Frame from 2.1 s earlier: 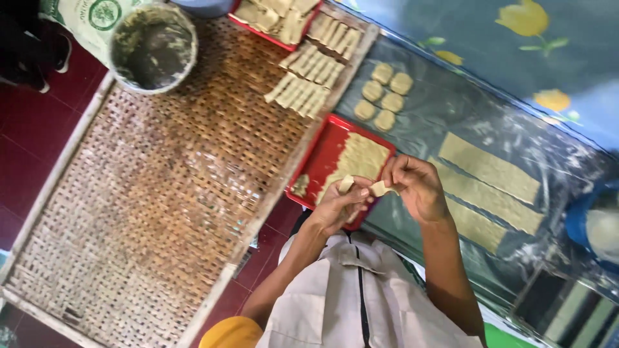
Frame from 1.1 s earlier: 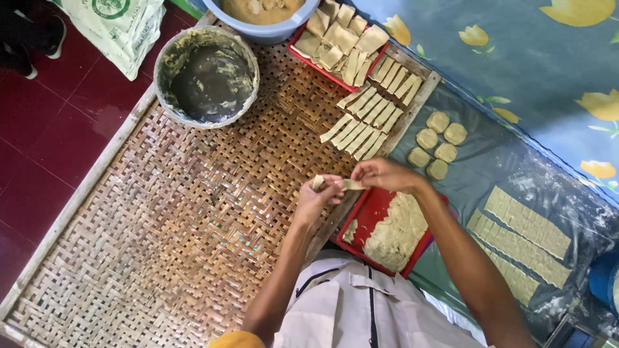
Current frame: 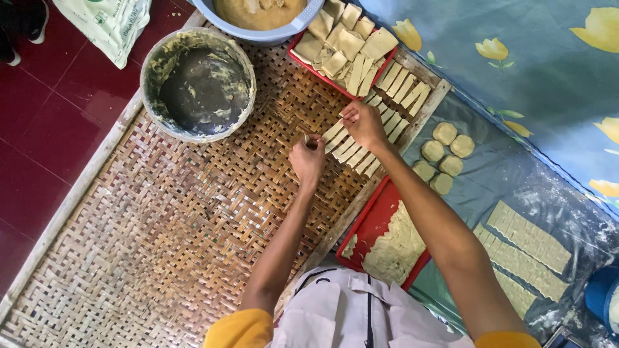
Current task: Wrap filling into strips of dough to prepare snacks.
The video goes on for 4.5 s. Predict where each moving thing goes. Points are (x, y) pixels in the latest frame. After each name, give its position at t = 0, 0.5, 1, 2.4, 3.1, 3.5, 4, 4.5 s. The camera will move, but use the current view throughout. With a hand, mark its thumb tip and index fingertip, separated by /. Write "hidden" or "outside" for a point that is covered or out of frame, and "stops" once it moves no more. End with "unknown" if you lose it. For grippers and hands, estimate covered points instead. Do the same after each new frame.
pale dough strip: (307, 139) (303, 139) (301, 140) (343, 167) (339, 124) (335, 118) stops
left hand: (324, 142)/(323, 140) (325, 145)/(321, 142) (326, 144)/(320, 141) (330, 156)/(339, 160) (332, 133)/(328, 122) (327, 132)/(326, 129) stops
right hand: (345, 122)/(344, 114) (346, 124)/(346, 120) (349, 123)/(345, 120) (353, 159)/(352, 155) (350, 115)/(346, 110) stops

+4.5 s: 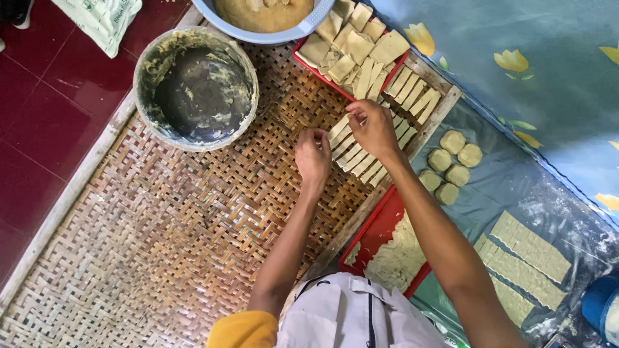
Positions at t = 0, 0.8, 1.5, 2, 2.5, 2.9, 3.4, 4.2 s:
pale dough strip: (339, 127) (338, 125) (338, 125) (341, 124) (342, 145) stops
left hand: (325, 135)/(325, 135) (327, 138)/(323, 130) (326, 139)/(322, 130) (324, 139)/(319, 129) (325, 138)/(323, 132) (347, 181)/(344, 179) (424, 270)/(424, 266) (499, 298)/(508, 291)
right hand: (351, 117)/(349, 110) (352, 115)/(351, 114) (353, 113)/(352, 113) (356, 128)/(353, 121) (398, 191)/(398, 184) (426, 241)/(427, 232) (470, 294)/(476, 289) (496, 295)/(501, 290)

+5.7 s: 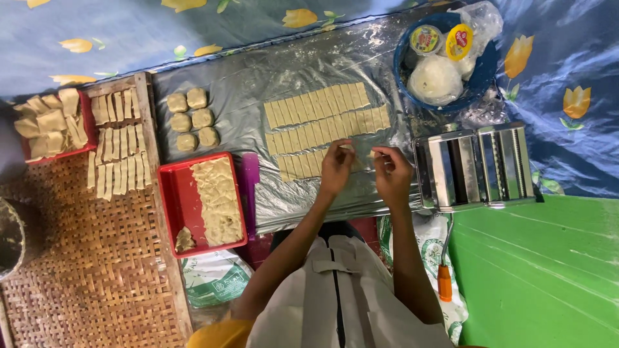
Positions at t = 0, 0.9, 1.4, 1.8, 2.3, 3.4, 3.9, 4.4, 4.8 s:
pale dough strip: (371, 155) (275, 211) (185, 207) (133, 215) (117, 172) (116, 170) stops
pale dough strip: (349, 153) (282, 221) hidden hidden hidden hidden hidden hidden hidden
left hand: (351, 154)/(351, 142) (259, 190)/(285, 189) (182, 216)/(191, 208) (115, 220)/(125, 214) (114, 183)/(116, 180) (119, 176)/(123, 177) (115, 181)/(116, 179) (119, 181)/(120, 179) (115, 182)/(115, 179)
right hand: (376, 155)/(372, 150) (241, 207)/(264, 216) (171, 200)/(171, 195) (139, 210)/(139, 208) (122, 162)/(119, 166) (114, 157)/(113, 158) (120, 160)/(116, 157) (125, 168)/(121, 165) (121, 158)/(125, 155)

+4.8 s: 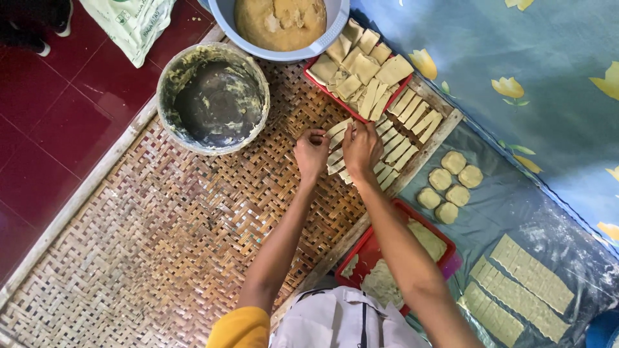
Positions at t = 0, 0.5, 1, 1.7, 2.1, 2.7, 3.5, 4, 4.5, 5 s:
left hand: (328, 141)/(327, 135) (327, 141)/(326, 136) (326, 143)/(327, 137) (324, 144)/(325, 138) (324, 145)/(324, 138) (325, 143)/(323, 138) (330, 134)/(329, 126) (341, 124)/(338, 116) (341, 121)/(341, 116) (345, 119)/(344, 115)
right hand: (351, 126)/(354, 125) (347, 126)/(349, 123) (352, 127)/(353, 124) (349, 123)/(352, 118) (349, 132)/(357, 120) (349, 127)/(353, 123) (344, 120)/(346, 116) (346, 119)/(348, 117) (369, 134)/(368, 126) (381, 157)/(377, 150)

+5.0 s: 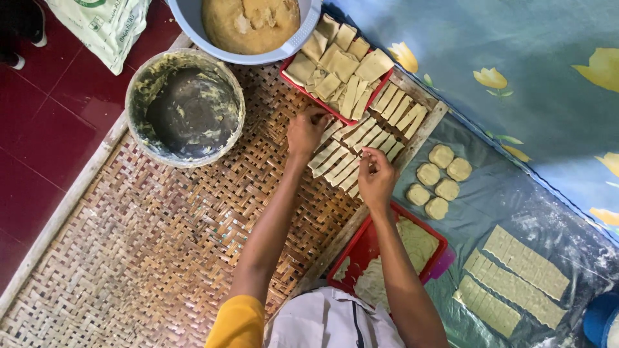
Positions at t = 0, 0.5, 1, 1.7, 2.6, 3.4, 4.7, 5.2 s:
pale dough strip: (330, 130) (317, 123) stops
pale dough strip: hidden (319, 168) (324, 193) (318, 144) (310, 129) (308, 132) (321, 129) (321, 129)
left hand: (329, 119)/(328, 115) (283, 132)/(323, 115) (309, 141)/(340, 138) (312, 154)/(312, 147) (305, 130)/(308, 125) (303, 136)/(307, 129) (302, 133)/(299, 131) (291, 129)/(288, 129)
right hand: (366, 156)/(361, 150) (333, 167)/(331, 155) (332, 187)/(330, 182) (334, 137)/(331, 133) (323, 130)/(321, 111) (319, 138)/(321, 114) (390, 237)/(383, 226) (396, 245)/(390, 233)

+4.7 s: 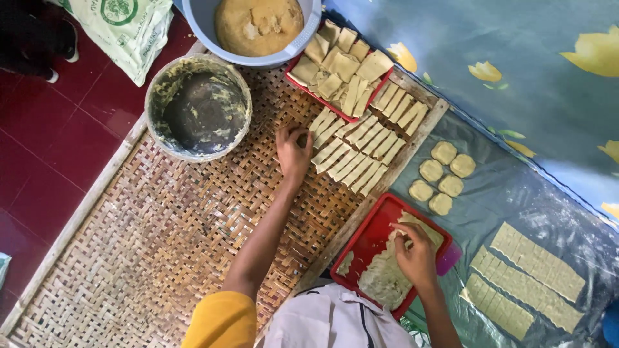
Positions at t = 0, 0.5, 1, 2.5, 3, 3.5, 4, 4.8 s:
pale dough strip: hidden hidden hidden hidden hidden (488, 287) (488, 287) (536, 333)
left hand: (310, 136)/(307, 134) (299, 133)/(297, 133) (301, 129)/(300, 130) (296, 132)/(296, 126) (380, 257)/(382, 257) (449, 329)/(455, 317) (487, 305)/(492, 302) (490, 277)/(490, 271)
right hand: (400, 235)/(391, 225) (406, 244)/(399, 231) (402, 252)/(399, 238) (406, 259)/(406, 245) (451, 283)/(454, 276) (490, 288)/(501, 284) (492, 283)/(495, 282) (531, 332)/(538, 328)

